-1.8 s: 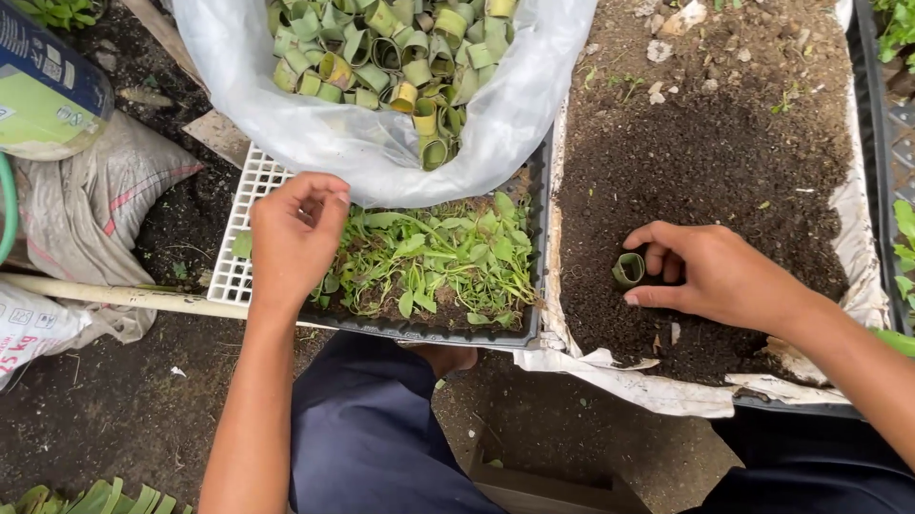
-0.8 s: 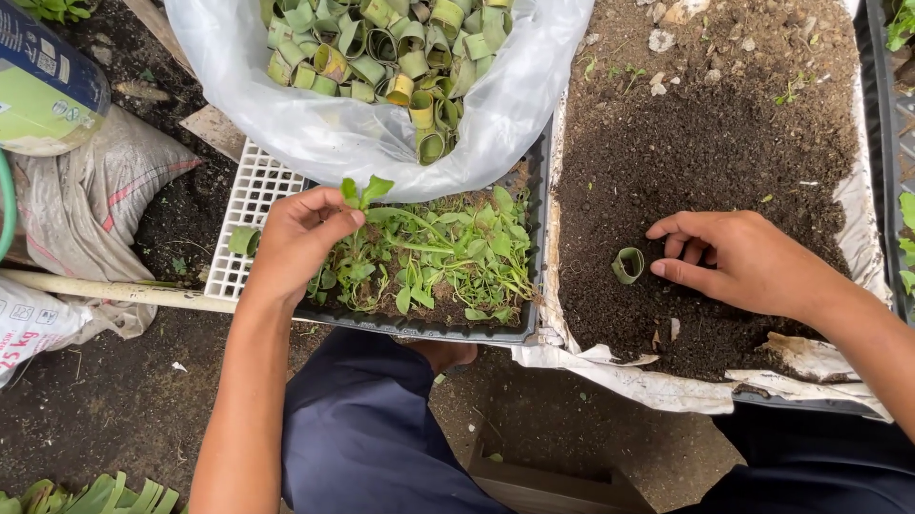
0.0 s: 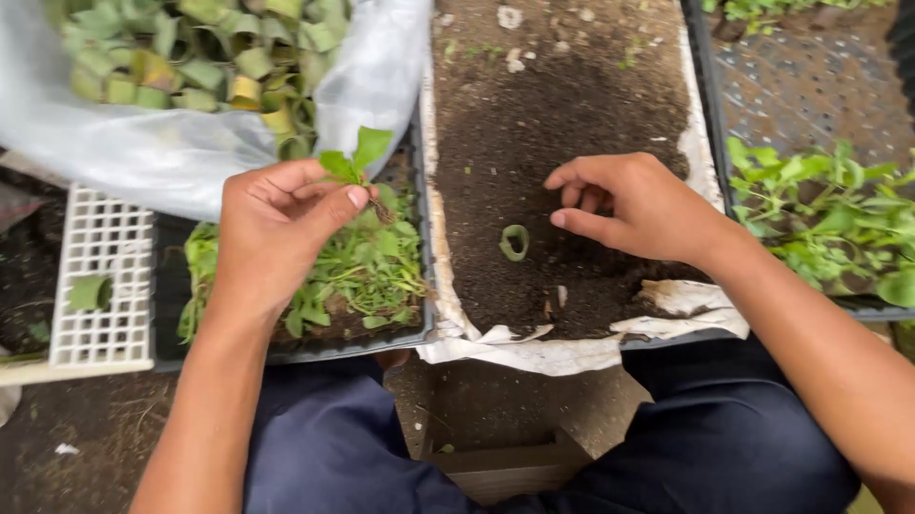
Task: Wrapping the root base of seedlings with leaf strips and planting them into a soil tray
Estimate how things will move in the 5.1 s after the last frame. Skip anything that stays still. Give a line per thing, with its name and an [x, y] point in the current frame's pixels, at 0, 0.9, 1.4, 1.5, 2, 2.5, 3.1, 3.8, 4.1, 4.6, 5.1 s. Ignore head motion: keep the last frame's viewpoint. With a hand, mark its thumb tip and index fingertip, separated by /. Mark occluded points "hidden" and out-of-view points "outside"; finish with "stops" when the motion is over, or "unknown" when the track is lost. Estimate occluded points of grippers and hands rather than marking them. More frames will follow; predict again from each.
rolled green leaf ring: [515, 243] [500, 215] stops
seedling with long green leaves: [359, 168] [515, 191] [508, 179] [510, 180] [510, 181] [511, 187] [515, 190] stops
left hand: [366, 195]/[364, 195] [497, 205]/[503, 191] [486, 197]/[494, 184] [487, 200]/[493, 188] [487, 203]/[495, 190] [497, 202]/[503, 199] [500, 205]/[505, 202] [488, 209]/[495, 194] [496, 205]/[501, 205] stops
right hand: [556, 220]/[543, 190] [510, 235]/[520, 213] [574, 212]/[577, 166] [571, 236]/[578, 198] [552, 264]/[562, 236] [524, 150]/[549, 91] [568, 141]/[596, 84] [564, 189]/[542, 179] [619, 148]/[591, 112] [630, 201]/[622, 172] [674, 215]/[665, 213]

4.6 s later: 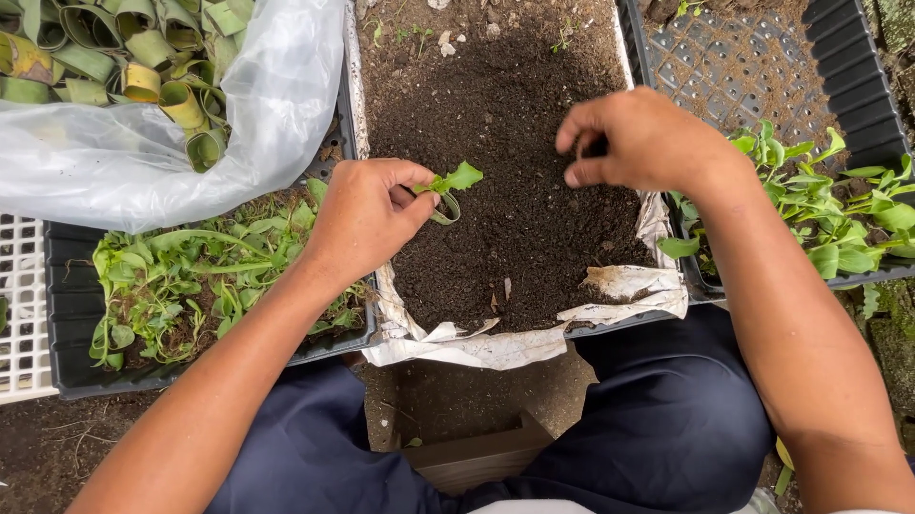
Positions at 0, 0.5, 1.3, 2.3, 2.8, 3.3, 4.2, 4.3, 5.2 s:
seedling with long green leaves: [453, 181] [453, 185] [452, 182] [444, 174] [435, 164] [439, 170] [443, 176] [442, 175] [429, 170]
left hand: [436, 198]/[442, 192] [434, 201]/[439, 194] [436, 198]/[442, 190] [422, 192]/[431, 185] [420, 195]/[429, 186] [422, 192]/[431, 187] [421, 193]/[431, 195] [423, 194]/[432, 197] [411, 215]/[420, 158]
right hand: [569, 185]/[561, 156] [612, 198]/[604, 196] [508, 145]/[502, 143] [477, 235]/[464, 216] [453, 219]/[440, 159] [478, 224]/[439, 205] [493, 227]/[452, 206] [491, 226]/[451, 207] [448, 223]/[441, 189]

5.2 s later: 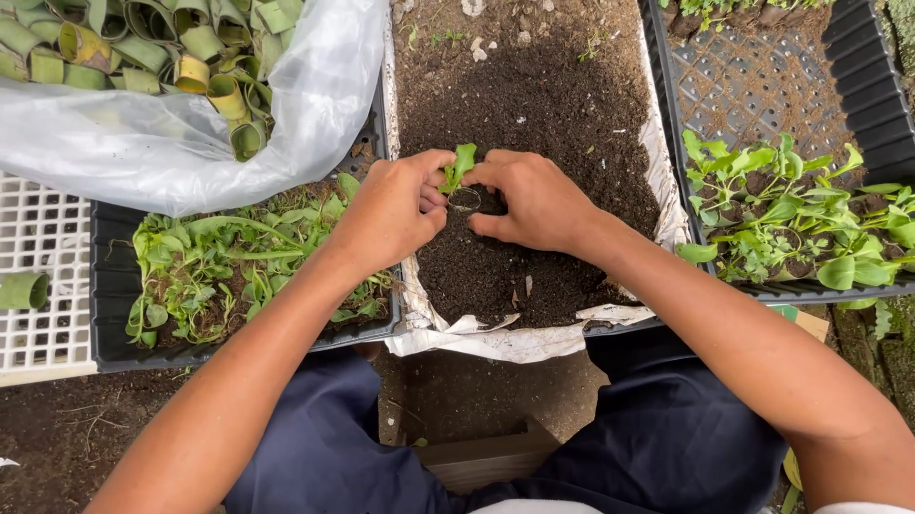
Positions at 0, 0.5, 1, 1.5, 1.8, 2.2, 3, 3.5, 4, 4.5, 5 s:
rolled green leaf ring: [463, 200] [482, 190] [475, 189] [482, 179] [500, 192] [515, 201] [518, 207] [519, 208] [516, 206] [521, 203] [509, 183]
seedling with long green leaves: [459, 168] [479, 152] [462, 149] [469, 142] [492, 148] [511, 158] [515, 166] [525, 168] [525, 171] [528, 166] [512, 146]
left hand: [439, 211]/[451, 157] [467, 206]/[456, 165] [476, 195]/[482, 169] [483, 203]/[485, 164] [503, 210]/[506, 173] [509, 214]/[512, 169] [517, 221]/[529, 177] [513, 218]/[522, 175] [514, 221]/[524, 177] [517, 213]/[527, 183] [511, 192]/[509, 164]
right hand: [474, 220]/[468, 187] [488, 205]/[485, 174] [508, 214]/[507, 171] [535, 201]/[520, 193] [522, 183]/[502, 156] [555, 194]/[544, 169] [513, 194]/[520, 181] [520, 196]/[516, 180] [516, 199]/[513, 184] [516, 191]/[513, 183] [551, 218]/[551, 194]

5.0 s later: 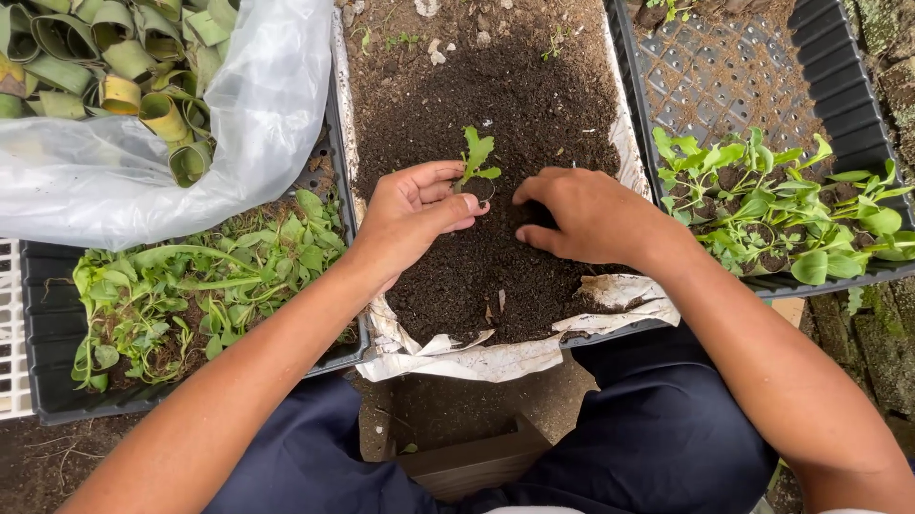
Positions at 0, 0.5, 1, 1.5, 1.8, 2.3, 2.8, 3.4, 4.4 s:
rolled green leaf ring: [478, 191] [484, 202] [482, 203] [474, 211] [477, 209] [482, 210] [482, 210] [479, 206] [489, 215]
seedling with long green leaves: [476, 156] [482, 164] [489, 166] [484, 176] [487, 175] [489, 175] [491, 176] [486, 172] [472, 188]
left hand: [477, 205]/[475, 174] [484, 217]/[480, 182] [483, 224]/[481, 180] [485, 228]/[490, 184] [480, 227]/[489, 182] [480, 227]/[486, 184] [481, 227]/[487, 184] [475, 226]/[483, 179] [479, 220]/[482, 209]
right hand: [521, 229]/[520, 203] [503, 201]/[490, 188] [505, 199]/[490, 180] [471, 209]/[474, 189] [475, 210]/[471, 190] [479, 196]/[469, 191] [481, 204]/[470, 192] [479, 213]/[460, 186] [484, 240]/[489, 200]

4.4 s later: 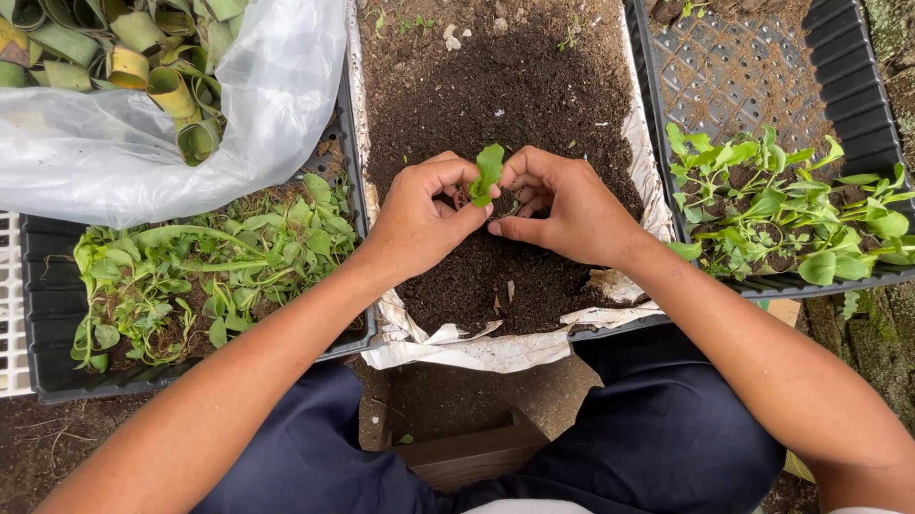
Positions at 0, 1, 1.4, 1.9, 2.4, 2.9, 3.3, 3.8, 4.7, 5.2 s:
rolled green leaf ring: [502, 204] [501, 201] [502, 201] [507, 196] [535, 176] [679, 116] [902, 101] hidden hidden hidden
seedling with long green leaves: [486, 176] [471, 199] [469, 201] [465, 195] [495, 154] [646, 86] [862, 79] [837, 159] hidden hidden
left hand: [493, 209]/[495, 197] [486, 201]/[501, 190] [483, 202]/[499, 195] [478, 202]/[496, 191] [481, 201]/[479, 140] [491, 203]/[487, 141] [488, 203]/[484, 139] [494, 201]/[490, 138] [497, 228]/[513, 195] [243, 29]/outside
right hand: [496, 229]/[503, 189] [502, 199]/[485, 187] [503, 193]/[483, 186] [506, 223]/[484, 183] [527, 199]/[520, 163] [661, 136]/[665, 96] [867, 121]/[860, 102] [896, 182]/[850, 145] [521, 195]/[519, 183] [543, 215]/[524, 192]

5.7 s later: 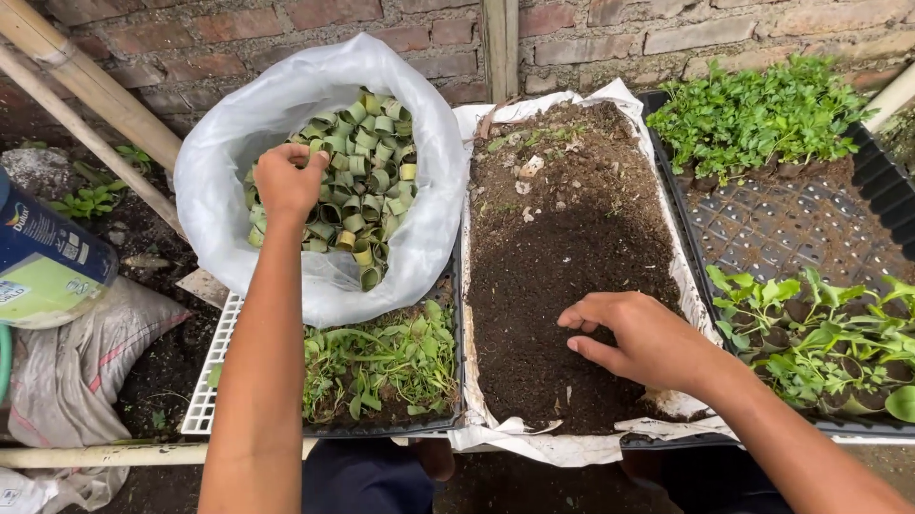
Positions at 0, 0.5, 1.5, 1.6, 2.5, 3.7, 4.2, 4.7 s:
rolled green leaf ring: [303, 158] [527, 280] [543, 310] [548, 317] [543, 328] stops
seedling with small round leaves: hidden hidden hidden hidden hidden [261, 350] [213, 351] [208, 355]
left hand: [318, 153]/[309, 152] [524, 294]/[519, 276] [384, 285]/[390, 265] [346, 298]/[353, 283] [268, 344]/[273, 337] [254, 348]/[258, 338] [195, 334]/[191, 334] [195, 342]/[194, 336]
right hand: [577, 340]/[567, 328] [551, 323]/[556, 258] [548, 326]/[540, 295] [553, 334]/[547, 305] [548, 353]/[537, 319] stops

